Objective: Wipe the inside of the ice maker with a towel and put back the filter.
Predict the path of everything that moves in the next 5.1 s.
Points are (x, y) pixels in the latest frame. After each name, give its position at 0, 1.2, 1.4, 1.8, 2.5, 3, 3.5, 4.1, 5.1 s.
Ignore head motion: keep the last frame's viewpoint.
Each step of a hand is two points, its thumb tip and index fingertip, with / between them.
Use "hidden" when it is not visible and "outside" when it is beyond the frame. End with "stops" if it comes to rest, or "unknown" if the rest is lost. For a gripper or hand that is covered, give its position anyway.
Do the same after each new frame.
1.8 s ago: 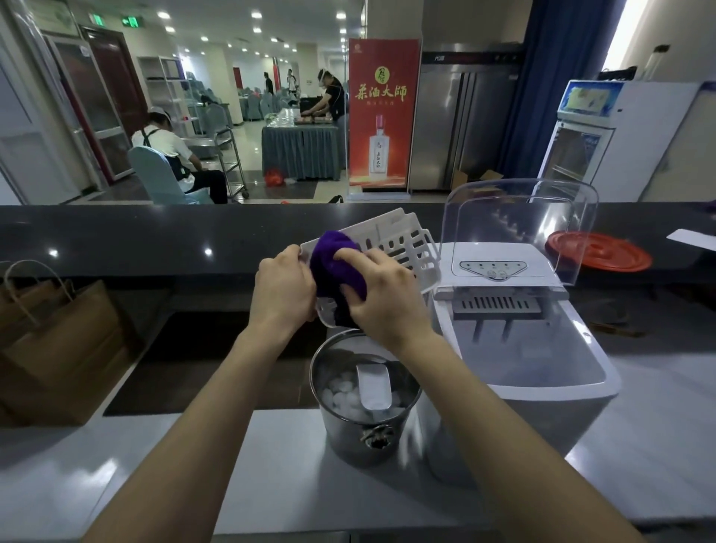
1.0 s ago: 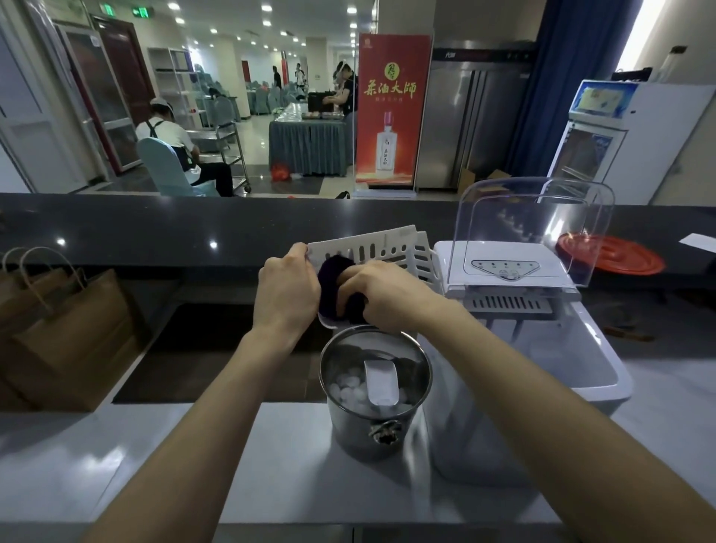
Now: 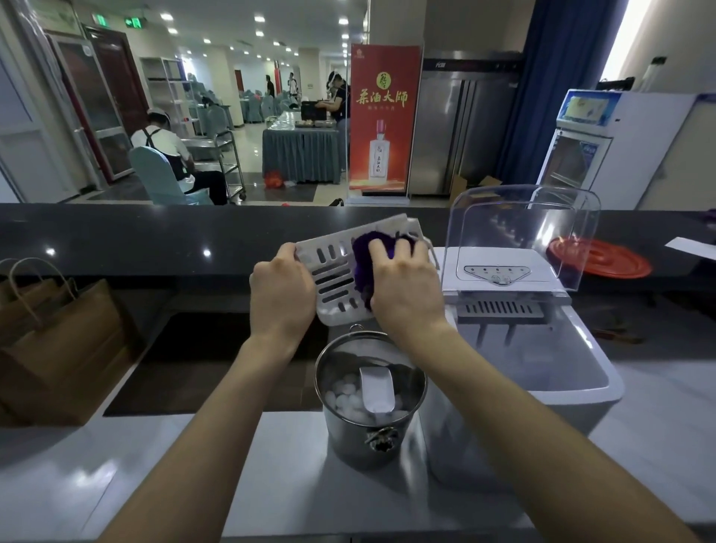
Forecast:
purple towel: (376, 260) (491, 291) (477, 298) (473, 307) (538, 276) (545, 290) (555, 307) (614, 285) (506, 331)
white slotted plastic filter basket: (358, 269) (359, 328) (364, 349) (369, 354) (381, 357) stops
left hand: (294, 254)/(304, 257) (301, 346)/(312, 359) (314, 386)/(325, 397) (334, 368)/(298, 353) (513, 255)/(520, 250) (492, 263)/(479, 253) (524, 269)/(492, 223) (464, 302)/(475, 290) (439, 305)/(447, 274)
right hand: (385, 277)/(384, 253) (527, 294)/(523, 294) (513, 301)/(511, 299) (510, 308)/(500, 296) (539, 300)/(562, 271) (642, 264)/(625, 265) (629, 264)/(587, 288) (613, 289)/(620, 283) (524, 340)/(506, 325)

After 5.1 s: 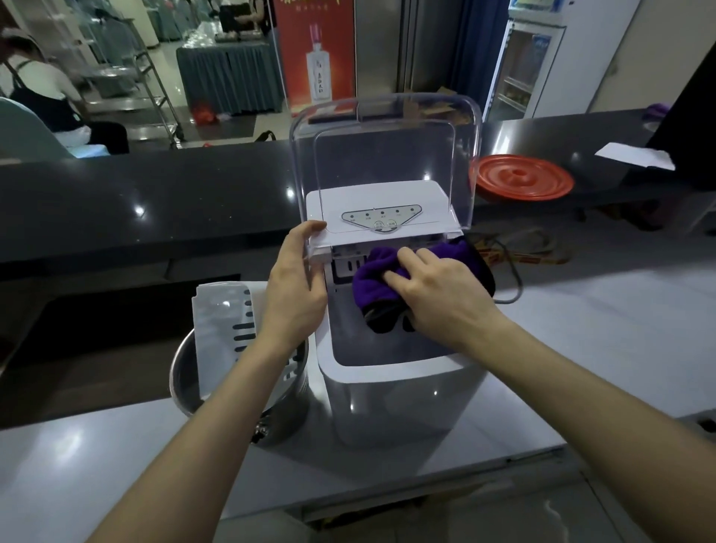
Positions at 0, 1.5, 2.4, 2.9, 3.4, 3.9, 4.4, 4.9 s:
purple towel: (397, 284) (364, 301) (389, 312) (383, 315) (369, 316) (371, 308) (375, 297) (406, 300)
right hand: (414, 293)/(398, 277) (382, 296)/(358, 297) (393, 309)/(394, 308) (394, 303)/(382, 303) (389, 309)/(365, 312) (380, 313)/(374, 311) (372, 310)/(385, 309) (429, 301)/(390, 292)

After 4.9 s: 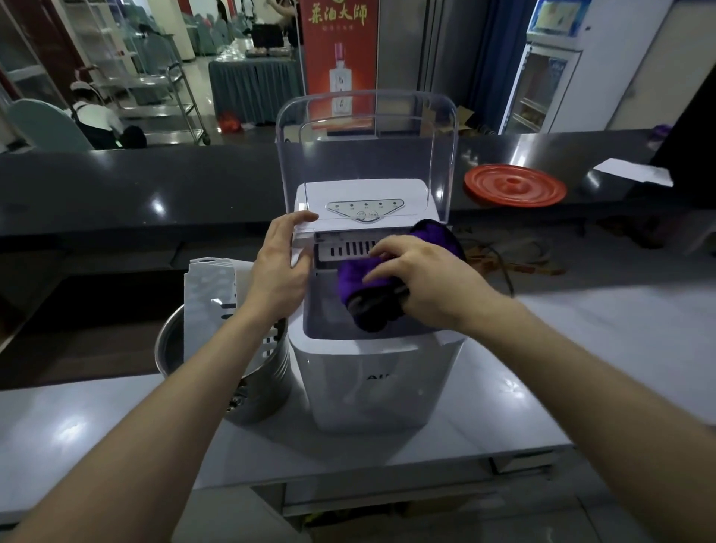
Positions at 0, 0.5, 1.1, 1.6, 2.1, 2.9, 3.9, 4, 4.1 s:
purple towel: (380, 286) (383, 236) (395, 256) (376, 265) (369, 274) (390, 259) (359, 275) (375, 286) (375, 285)
right hand: (402, 288)/(366, 278) (397, 260)/(418, 223) (358, 265)/(409, 244) (360, 268)/(390, 252) (362, 288)/(388, 281) (377, 280)/(396, 255) (359, 291)/(374, 265) (392, 295)/(407, 282) (392, 292)/(413, 283)

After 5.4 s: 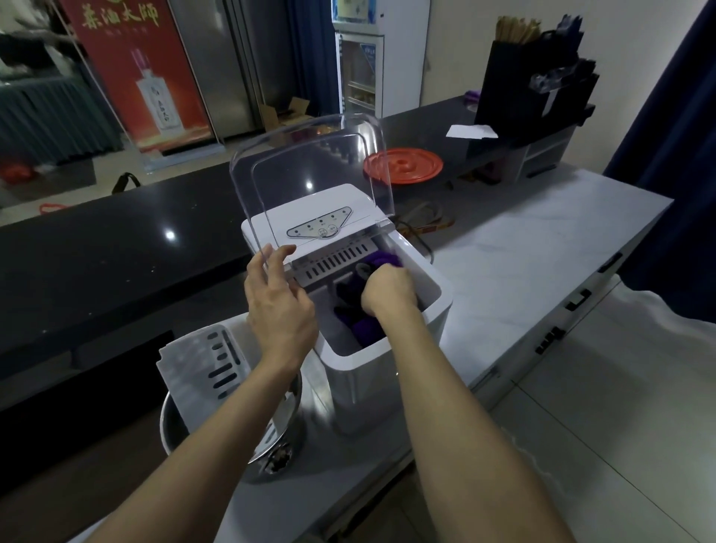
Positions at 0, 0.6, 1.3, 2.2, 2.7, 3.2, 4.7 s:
purple towel: (361, 296) (351, 296) (399, 258) (327, 299) (333, 292) (320, 292) (393, 244)
left hand: (293, 286)/(293, 249) (291, 283)/(292, 250) (283, 283)/(283, 252) (278, 287)/(281, 253) (281, 285)/(282, 250) (282, 288)/(284, 251) (275, 287)/(282, 250)
right hand: (375, 291)/(379, 285) (368, 289)/(366, 289) (412, 229)/(384, 234) (327, 331)/(321, 337) (351, 312)/(341, 312) (331, 318)/(328, 322) (392, 248)/(384, 226)

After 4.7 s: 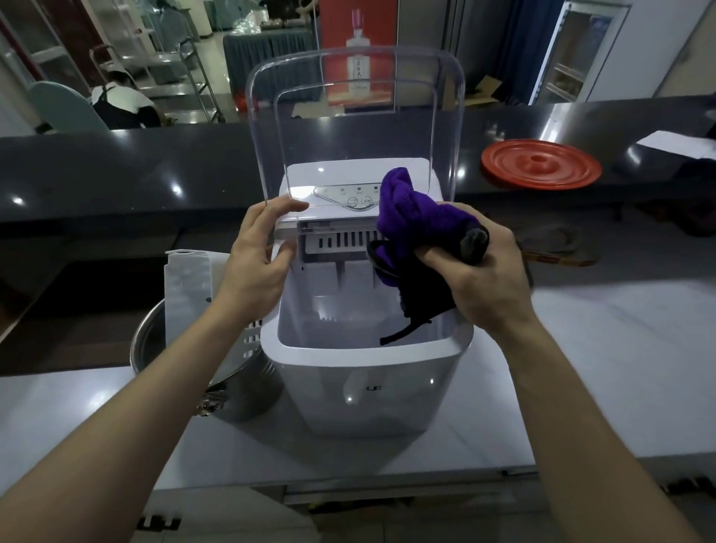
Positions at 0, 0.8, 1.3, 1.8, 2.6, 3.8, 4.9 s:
purple towel: (423, 244) (367, 320) (405, 233) (495, 236) (402, 232) (300, 259) (436, 341)
left hand: (288, 242)/(304, 205) (290, 243)/(304, 206) (292, 241)/(306, 207) (304, 230)/(309, 206) (374, 228)/(368, 205) (96, 142)/(149, 201) (227, 126)/(259, 138)
right hand: (419, 249)/(421, 217) (375, 308)/(372, 307) (389, 232)/(397, 202) (537, 199)/(515, 187) (445, 180)/(415, 195) (504, 191)/(498, 163) (692, 350)/outside

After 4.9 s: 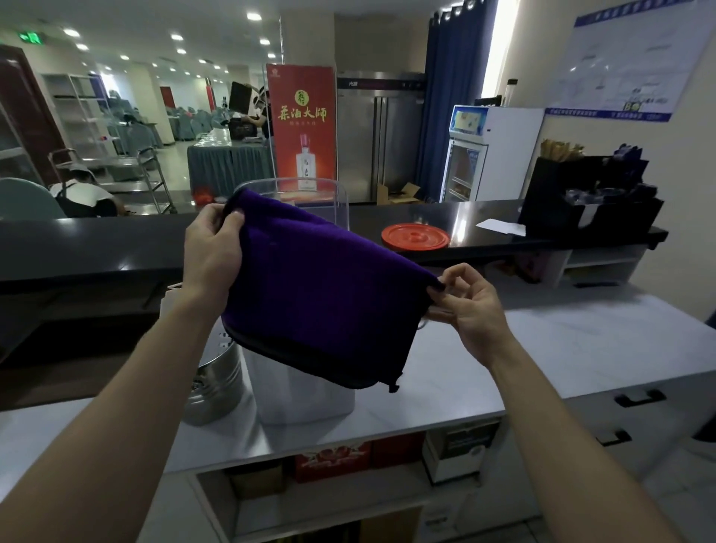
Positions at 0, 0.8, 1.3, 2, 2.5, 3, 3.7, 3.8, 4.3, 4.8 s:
purple towel: (324, 293) (325, 314) (358, 310) (358, 262) (351, 314) (399, 337) (422, 361) (417, 362) (404, 372) (408, 363)
left hand: (239, 209)/(251, 213) (370, 235)/(372, 233) (302, 263)/(318, 270) (310, 270)/(315, 264) (304, 274)/(308, 287) (342, 292)/(352, 298) (410, 365)/(397, 338) (404, 371)/(388, 338) (391, 385)/(380, 367) (389, 373)/(389, 352)
right hand: (430, 294)/(441, 287) (362, 284)/(356, 263) (398, 252)/(393, 252) (420, 269)/(415, 258) (419, 286)/(405, 271) (472, 299)/(439, 327) (450, 358)/(458, 330) (443, 360)/(446, 334) (432, 377)/(424, 356) (396, 294)/(399, 275)

